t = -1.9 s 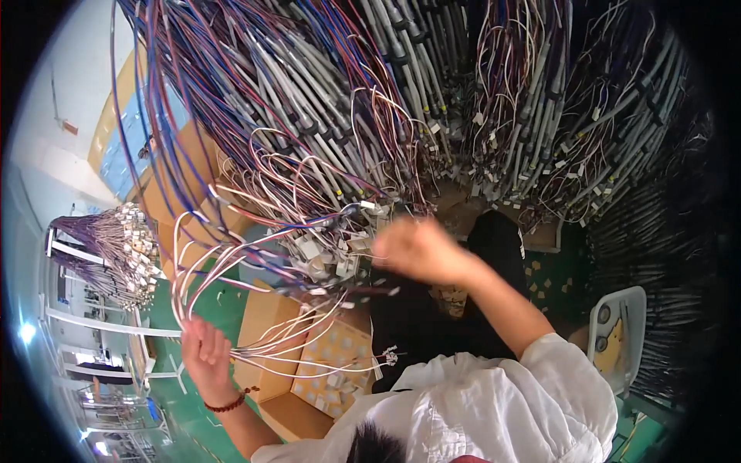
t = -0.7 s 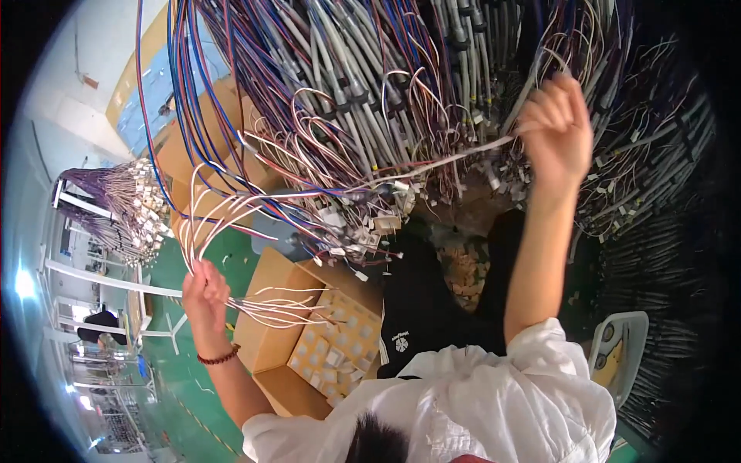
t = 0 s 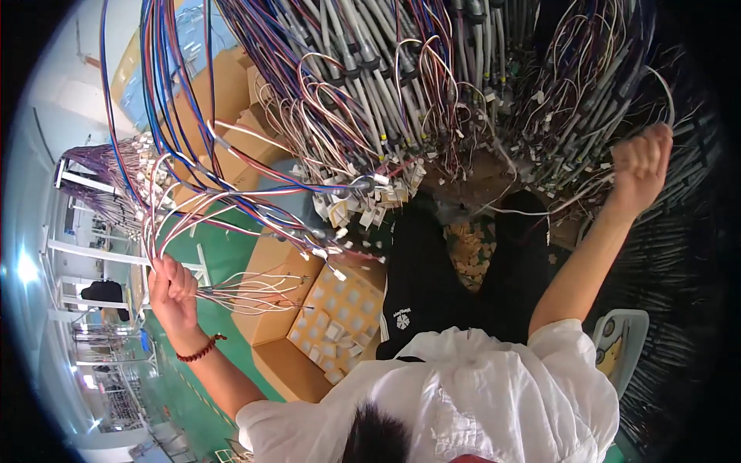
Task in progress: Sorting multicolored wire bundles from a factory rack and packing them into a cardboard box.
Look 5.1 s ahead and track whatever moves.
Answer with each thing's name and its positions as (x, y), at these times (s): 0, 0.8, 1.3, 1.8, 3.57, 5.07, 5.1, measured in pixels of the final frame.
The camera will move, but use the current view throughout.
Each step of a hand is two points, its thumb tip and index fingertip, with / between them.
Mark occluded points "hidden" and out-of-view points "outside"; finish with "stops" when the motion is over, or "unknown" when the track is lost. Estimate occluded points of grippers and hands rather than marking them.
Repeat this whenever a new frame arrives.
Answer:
bundle of multicolored wires: (179, 208) (181, 210) (297, 170) (332, 166) (297, 166) (290, 157) (279, 165)
red, white and blue wire harness: (660, 127) (427, 93) (401, 173) (344, 252) hidden hidden hidden
left hand: (152, 262)/(169, 278) (161, 258)/(177, 279) (291, 246)/(308, 243) (317, 233)/(332, 251) (283, 235)/(298, 255) (271, 233)/(290, 246) (264, 236)/(284, 248)
right hand: (656, 133)/(656, 129) (476, 110)/(469, 125) (417, 229)/(406, 227) (347, 282)/(347, 269) (400, 95)/(407, 95) (412, 259)/(413, 254) (433, 219)/(432, 213)

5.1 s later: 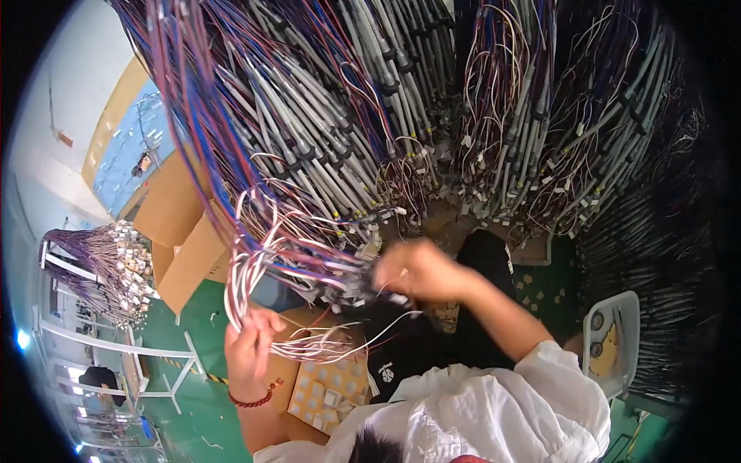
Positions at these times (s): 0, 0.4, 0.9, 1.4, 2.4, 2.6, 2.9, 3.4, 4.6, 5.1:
bundle of multicolored wires: (249, 255) (230, 264) (249, 256) (239, 260) (306, 256) (297, 264) (283, 266) (270, 248) (219, 273) (174, 274)
red, white and blue wire harness: hidden hidden (407, 170) (435, 153) (340, 303) (325, 300) (306, 315) hidden hidden hidden
left hand: (246, 316)/(265, 324) (220, 328)/(233, 337) (239, 314)/(251, 322) (227, 315)/(240, 324) (344, 333)/(338, 320) (329, 339)/(322, 332) (313, 335)/(318, 324) (277, 311)/(291, 319) (216, 329)/(228, 335) (171, 351)/(166, 334)
right hand: (391, 279)/(389, 274) (416, 153)/(414, 146) (395, 190)/(407, 192) (447, 166)/(442, 178) (341, 355)/(343, 347) (332, 345)/(330, 329) (326, 351)/(315, 322) (346, 160)/(354, 138) (381, 260)/(377, 260) (404, 173)/(408, 167)

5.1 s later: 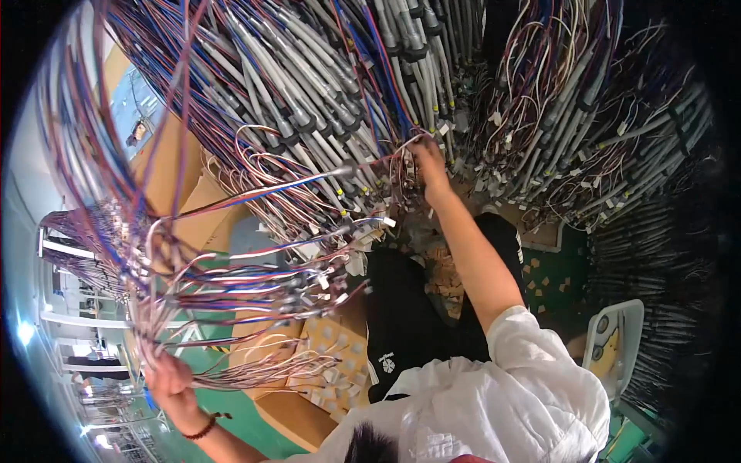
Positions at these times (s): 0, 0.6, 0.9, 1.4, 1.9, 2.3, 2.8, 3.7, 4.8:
bundle of multicolored wires: (156, 272) (147, 278) (141, 268) (174, 245) (184, 244) (189, 244) (198, 239) (209, 231) (252, 203)
red, white and blue wire harness: (411, 141) (491, 148) (477, 143) (457, 137) (446, 137) (427, 147) (420, 138) (443, 145) (443, 115)
left hand: (161, 359)/(154, 339) (153, 343)/(164, 344) (145, 322)/(155, 322) (170, 317)/(182, 322) (180, 312)/(194, 317) (186, 310)/(199, 315) (195, 303)/(209, 312) (205, 297)/(217, 305) (258, 271)/(271, 280)
right hand: (416, 146)/(420, 139) (519, 112)/(513, 119) (532, 126)/(522, 127) (451, 154)/(446, 151) (431, 151)/(426, 148) (430, 151)/(426, 158) (421, 140)/(418, 145) (443, 151)/(442, 157) (451, 120)/(446, 130)

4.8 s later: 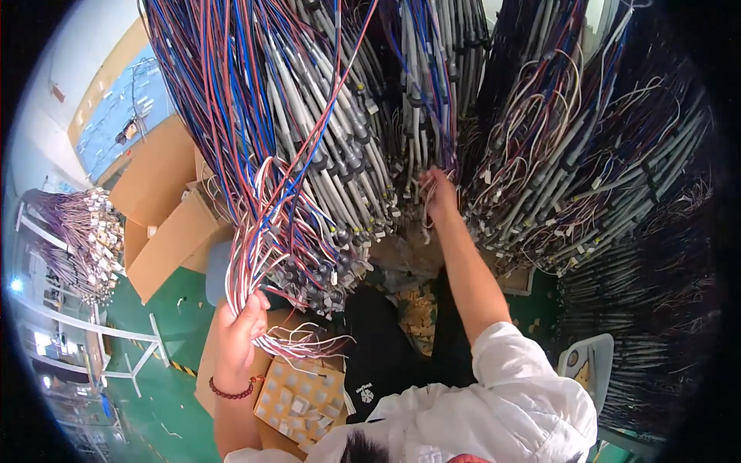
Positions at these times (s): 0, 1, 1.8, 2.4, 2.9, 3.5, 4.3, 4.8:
bundle of multicolored wires: (257, 226) (373, 211) (297, 210) (305, 202) (358, 183) (364, 201) (488, 200) (457, 191)
red, white and blue wire harness: (434, 162) (416, 243) hidden hidden hidden hidden hidden hidden
left hand: (258, 294)/(268, 304) (390, 265)/(402, 275) (318, 286)/(320, 313) (318, 274)/(323, 294) (372, 244)/(368, 266) (385, 252)/(394, 262) (495, 298)/(500, 304) (404, 277)/(397, 282)
right hand: (441, 167)/(436, 176) (396, 279)/(397, 276) (393, 345)/(380, 326) outside outside (396, 277)/(389, 268) (443, 218)/(454, 151) (476, 188)/(472, 155)

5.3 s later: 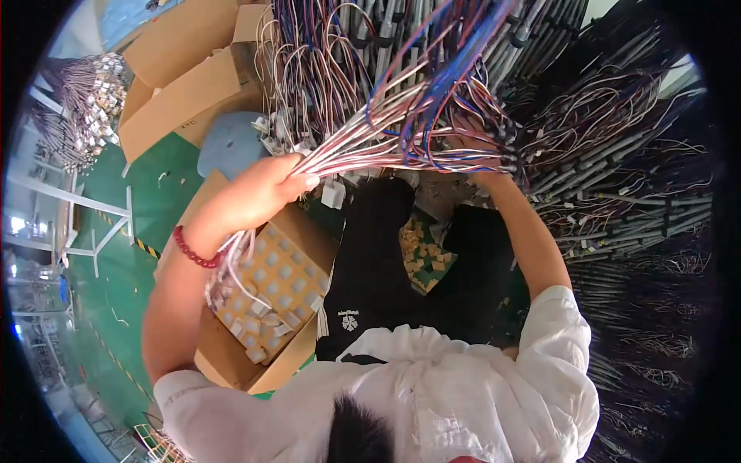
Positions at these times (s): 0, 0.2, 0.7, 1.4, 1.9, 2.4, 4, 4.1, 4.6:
bundle of multicolored wires: (399, 122) (404, 126) (413, 112) (399, 109) (415, 102) (410, 104) (425, 104) (421, 100) (418, 108)
red, white and blue wire harness: hidden hidden (436, 146) (457, 118) (496, 130) (502, 192) (365, 281) (373, 227) (438, 159)
left hand: (322, 183)/(306, 189) (370, 200)/(360, 207) (387, 186)/(392, 194) (363, 183)/(371, 193) (372, 175)/(383, 185) (381, 178)/(375, 185) (392, 170)/(389, 171) (384, 168)/(382, 173) (386, 192)/(390, 188)
right hand: (459, 140)/(451, 120) (419, 188)/(413, 171) (424, 168)/(433, 152) (448, 120)/(437, 128) (483, 136)/(465, 143) (454, 221)/(441, 221) (393, 325)/(365, 290) (423, 272)/(410, 248) (446, 172)/(442, 171)

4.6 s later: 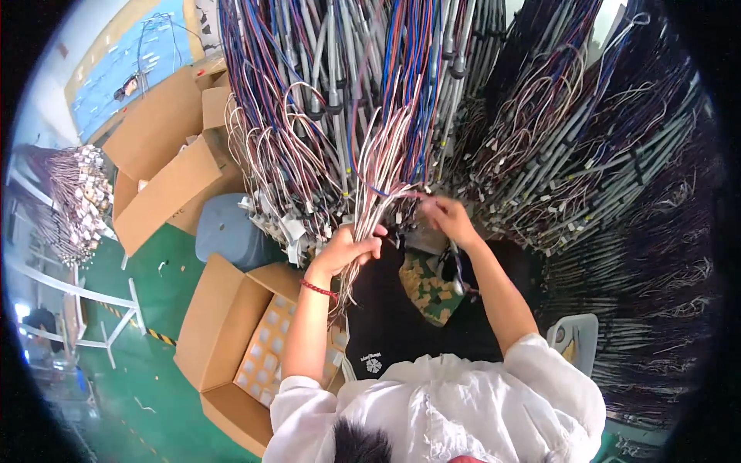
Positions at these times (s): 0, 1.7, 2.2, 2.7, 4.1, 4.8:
bundle of multicolored wires: (386, 156) (360, 150) (367, 160) (331, 163) hidden hidden
red, white and blue wire harness: (417, 197) (450, 225) (447, 230) (490, 218) (443, 243) (424, 246)
small white plastic connector: hidden hidden hidden hidden (348, 359) (334, 328)
left hand: (376, 240)/(380, 235) (321, 214)/(317, 210) (352, 220)/(347, 220) (338, 228)/(333, 228) (314, 378)/(303, 376) (342, 344)/(339, 333)
right hand: (427, 207)/(423, 206) (438, 232)/(428, 246) (412, 257)/(408, 267) (490, 235)/(488, 243) (437, 265)/(430, 265) (426, 277)/(419, 275)

